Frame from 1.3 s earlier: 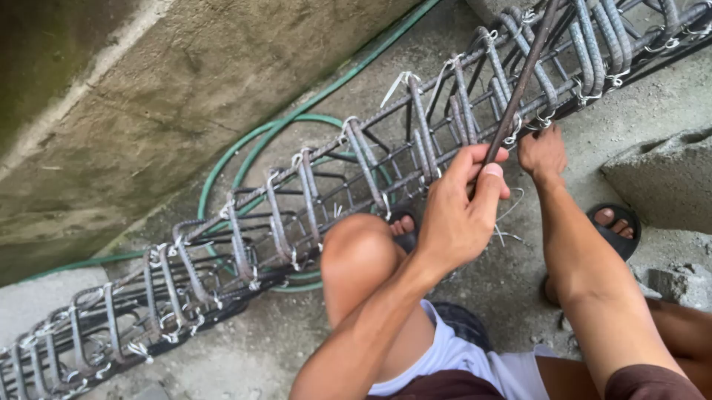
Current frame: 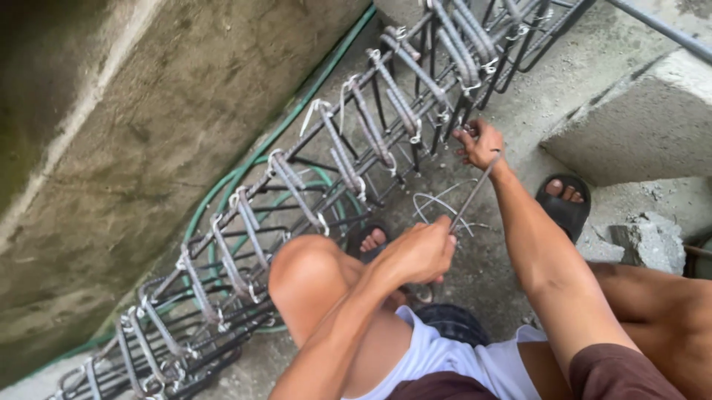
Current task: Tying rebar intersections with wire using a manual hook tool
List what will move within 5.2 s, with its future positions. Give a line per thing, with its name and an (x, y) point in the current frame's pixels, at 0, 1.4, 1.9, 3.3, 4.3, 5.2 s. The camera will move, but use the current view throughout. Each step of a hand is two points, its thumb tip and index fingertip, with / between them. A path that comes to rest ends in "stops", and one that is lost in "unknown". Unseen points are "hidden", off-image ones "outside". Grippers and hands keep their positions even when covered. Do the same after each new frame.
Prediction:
metal rebar hook tool: (461, 217) (467, 180) (475, 182) (474, 169) (460, 174) (472, 182)
left hand: (451, 246)/(446, 248) (464, 186)/(465, 201) (473, 191)/(473, 205) (479, 202)/(482, 203) (458, 210)/(467, 214) (482, 234)/(474, 228)
right hand: (456, 132)/(468, 126) (471, 141)/(473, 129) (469, 139)/(475, 127) (472, 126)/(466, 123) (486, 116)/(483, 119) (462, 127)/(482, 128)

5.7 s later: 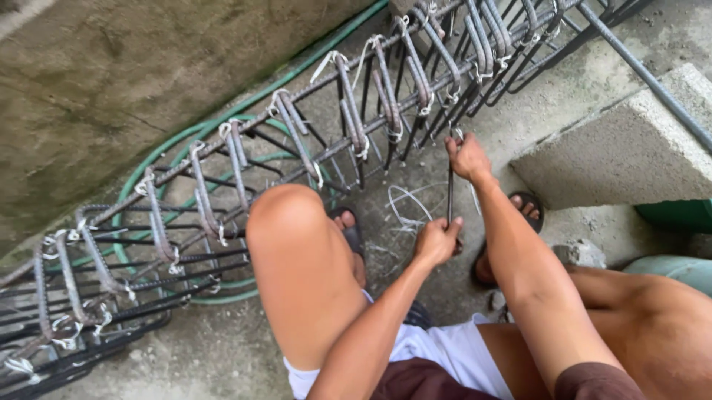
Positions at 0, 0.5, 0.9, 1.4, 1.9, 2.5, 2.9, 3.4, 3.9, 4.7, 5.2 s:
metal rebar hook tool: (451, 194) (462, 195) (456, 190) (458, 194) (459, 199) (464, 192) (467, 183) (457, 182) (458, 191) (450, 192) (448, 192)
left hand: (461, 222)/(456, 240) (469, 216)/(476, 227) (465, 249)/(462, 235) (456, 236)/(458, 225) (481, 245)/(475, 222) (479, 238)/(471, 229) (481, 229)/(481, 214) (450, 237)/(463, 221) (459, 245)/(466, 229) (435, 241)/(444, 206) (453, 244)/(443, 244)
right hand: (449, 138)/(459, 145) (444, 144)/(452, 145) (448, 138)/(449, 137) (447, 142)/(448, 142) (449, 142)/(449, 139) (448, 144)/(451, 144) (462, 130)/(451, 138) (455, 124)/(457, 140) (455, 137)/(462, 142) (450, 138)/(445, 145) (457, 137)/(447, 140)

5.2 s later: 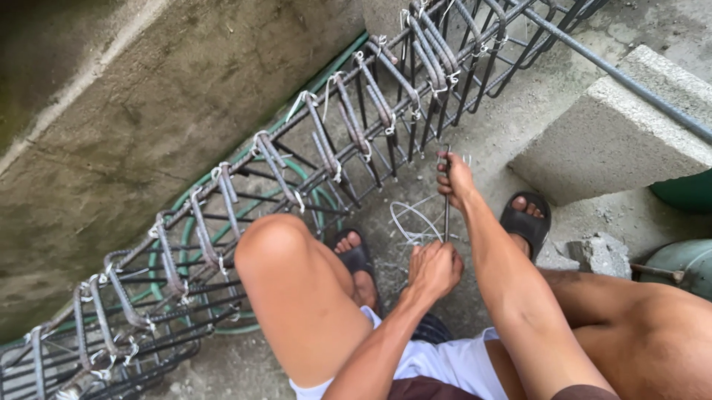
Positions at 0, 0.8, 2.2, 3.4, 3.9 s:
metal rebar hook tool: (447, 207) (445, 207) (437, 200) (429, 204) (429, 206)
left hand: (459, 259)/(450, 261) (449, 254)/(445, 242) (445, 256)/(430, 234) (434, 249)/(430, 240) (431, 243)/(430, 238)

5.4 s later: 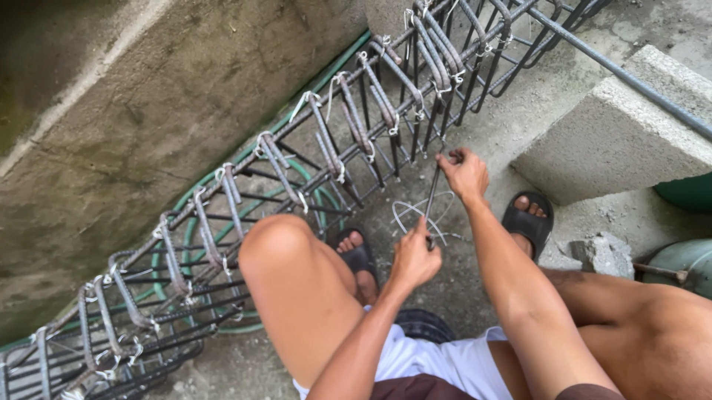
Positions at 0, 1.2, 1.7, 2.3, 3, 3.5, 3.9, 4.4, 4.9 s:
metal rebar hook tool: (431, 200) (427, 186) (425, 183) (411, 187) (419, 187) (417, 194) (417, 191) (421, 193) (477, 172)
twisted tie wire: (446, 153) (444, 138) (444, 133) hidden hidden (450, 153) (455, 153) (460, 153) hidden
left hand: (434, 250)/(422, 219) (425, 240)/(423, 218) (432, 219)/(418, 216) (394, 212)/(403, 216) (397, 211)/(407, 213) (398, 205)/(407, 217) (403, 204)/(407, 207) (413, 201)/(408, 198) (444, 206)/(418, 224)
right hand: (440, 157)/(452, 157) (448, 138)/(447, 134) (438, 136)/(444, 123) (440, 132)/(448, 131) (450, 124)/(453, 130) (448, 153)/(451, 165) (442, 150)/(446, 155) (449, 156)/(445, 164) (485, 188)/(480, 195)

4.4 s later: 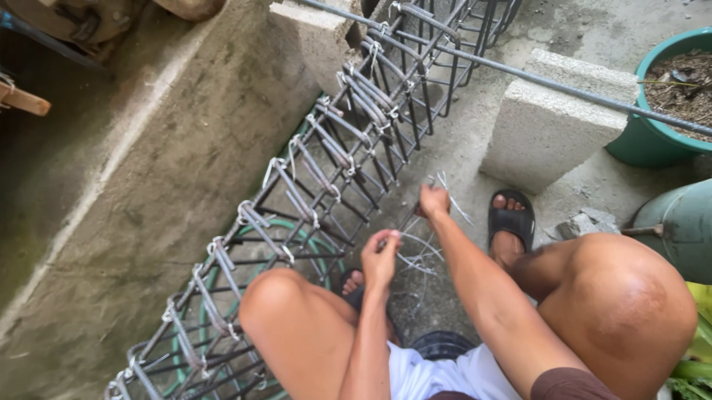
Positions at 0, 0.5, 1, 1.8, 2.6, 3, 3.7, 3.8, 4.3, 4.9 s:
metal rebar hook tool: (403, 226) (429, 195) (371, 202) (330, 183) (373, 178) (360, 179) (342, 191) (341, 192) (344, 189) (325, 188)
twisted tie wire: (431, 181) hidden hidden (408, 190) (379, 175) (385, 172) (389, 183) (387, 183) (391, 187) (381, 178)
left hand: (397, 234)/(393, 233) (411, 231)/(396, 253) (342, 247)/(340, 254) (332, 243)/(334, 234) (376, 237)/(387, 232) (372, 235)/(385, 237) (363, 236)/(380, 242) (364, 234)/(376, 237) (366, 232)/(371, 231) (351, 224)/(367, 239)
right hand: (421, 186)/(421, 194) (463, 205)/(461, 213) (480, 256)/(484, 256) (419, 200)/(421, 191) (385, 173)/(376, 152) (392, 163)/(380, 149) (391, 166)/(388, 160) (386, 159)/(385, 148) (393, 159)/(397, 161) (371, 158)/(373, 133)

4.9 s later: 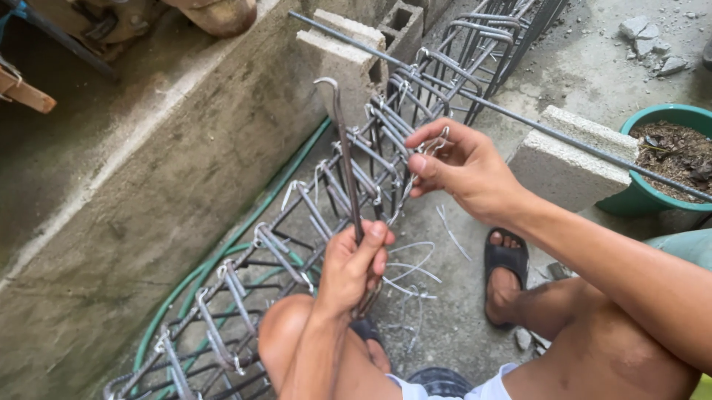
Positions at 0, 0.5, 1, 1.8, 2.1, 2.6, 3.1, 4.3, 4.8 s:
metal rebar hook tool: (350, 189) (366, 194) (358, 199) (345, 195) (336, 191) (338, 179) (351, 185) (402, 254) (388, 274)
twisted tie wire: (412, 181) (399, 186) (383, 210) (415, 148) (456, 201) (422, 202) hidden hidden (402, 244)
left hand: (376, 225)/(387, 242) (381, 227)/(396, 247) (379, 233)/(395, 250) (352, 233)/(368, 245) (345, 227)/(360, 231) (350, 228)/(364, 228) (355, 232)/(364, 239) (386, 292)/(391, 295) (371, 306)/(366, 303)
right hand: (410, 159)/(409, 138) (400, 150)/(397, 131) (383, 164)/(381, 162) (424, 153)/(415, 159) (479, 204)/(474, 206) (432, 207)/(431, 212) (420, 203)/(424, 213) (400, 222)/(405, 214) (393, 217)/(400, 215)

